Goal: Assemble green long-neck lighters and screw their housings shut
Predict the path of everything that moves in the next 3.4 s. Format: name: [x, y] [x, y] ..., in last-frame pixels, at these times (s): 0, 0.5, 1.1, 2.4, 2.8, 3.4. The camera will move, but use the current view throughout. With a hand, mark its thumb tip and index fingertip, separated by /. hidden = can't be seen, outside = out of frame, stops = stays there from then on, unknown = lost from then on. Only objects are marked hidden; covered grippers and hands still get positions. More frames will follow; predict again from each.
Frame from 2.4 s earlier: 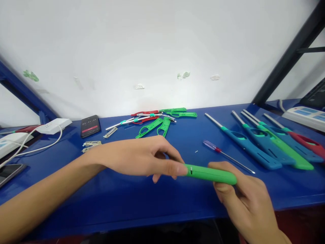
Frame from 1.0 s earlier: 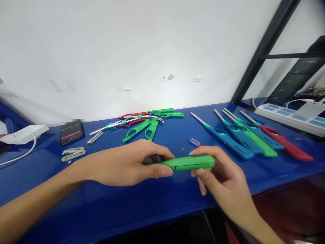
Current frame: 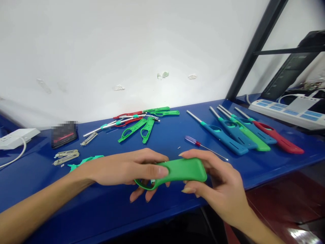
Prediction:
left hand: [176, 178]/[165, 188] [179, 178]/[172, 177] [179, 177]/[168, 176] [175, 171]/[172, 169] [182, 179]/[170, 179] [182, 176]/[168, 171]
right hand: [178, 183]/[180, 159] [179, 179]/[183, 152] [185, 184]/[181, 164] [187, 178]/[183, 163] [181, 189]/[177, 165] [183, 181]/[178, 169]

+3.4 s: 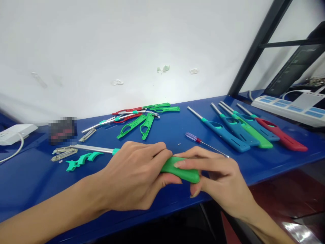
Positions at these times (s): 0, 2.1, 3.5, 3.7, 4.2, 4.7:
green long-neck lighter: [169, 165] [161, 151] [167, 160] [166, 162] stops
left hand: [181, 173]/[167, 168] [151, 163]/[160, 141] [164, 165]/[169, 168] [163, 166]/[169, 169] [164, 167]/[178, 167] [167, 168]/[166, 172]
right hand: [182, 178]/[177, 166] [204, 156]/[201, 143] [188, 164]/[185, 156] [186, 168]/[185, 158] [184, 171]/[185, 162] [178, 178]/[178, 162]

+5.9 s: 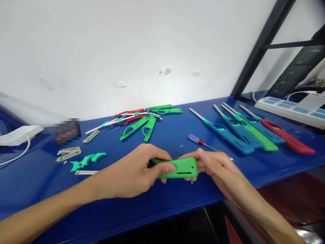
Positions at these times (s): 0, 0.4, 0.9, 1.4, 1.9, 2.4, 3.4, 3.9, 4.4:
green long-neck lighter: [170, 167] [167, 164] [161, 156] [160, 157] [160, 156] [160, 155] [157, 151] [157, 152] [160, 159]
small silver screw: [181, 146] [181, 146] [181, 146] [182, 150] [175, 153] [172, 161] [172, 161] [176, 150] [179, 163]
left hand: [175, 165]/[171, 179] [172, 164]/[164, 178] [163, 155]/[161, 166] [162, 156]/[164, 158] [161, 154]/[166, 154] [161, 154]/[167, 153] [158, 149]/[162, 147] [159, 150]/[163, 150] [162, 157]/[167, 156]
right hand: [196, 152]/[179, 164] [184, 155]/[176, 161] [183, 145]/[182, 145] [185, 146]/[187, 151] [181, 150]/[183, 155] [180, 148]/[180, 153] [177, 159]/[177, 159] [182, 148]/[181, 147] [181, 148]/[180, 149]

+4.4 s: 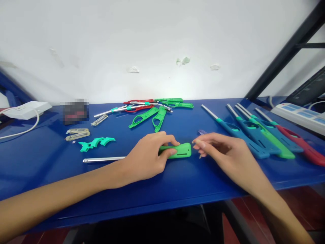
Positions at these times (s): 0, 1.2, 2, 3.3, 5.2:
small silver screw: [200, 157] hidden [188, 147] hidden hidden
purple and red handled screwdriver: [203, 133] [203, 133] [203, 133] hidden [216, 144]
right hand: [196, 142]/[193, 143] [196, 160]/[201, 164] [196, 146]/[186, 137] [191, 146]/[177, 136] [222, 149]/[231, 156]

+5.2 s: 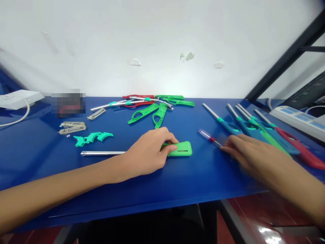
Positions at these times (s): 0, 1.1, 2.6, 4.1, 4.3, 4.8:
purple and red handled screwdriver: [217, 143] [213, 127] [203, 133] stops
right hand: [222, 149]/[231, 156] [195, 137]/[200, 142] [211, 128]/[216, 108] [215, 121]/[200, 115] [202, 128]/[203, 121] [204, 133]/[200, 128]

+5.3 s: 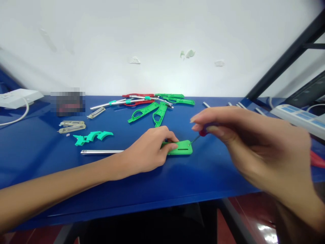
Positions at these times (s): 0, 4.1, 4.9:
purple and red handled screwdriver: [203, 133] [201, 122] [201, 121]
left hand: [174, 144]/[177, 145] [181, 153]/[180, 148] [181, 153]/[180, 147]
right hand: [214, 124]/[196, 126] [209, 109]/[204, 106] [206, 112]/[198, 110]

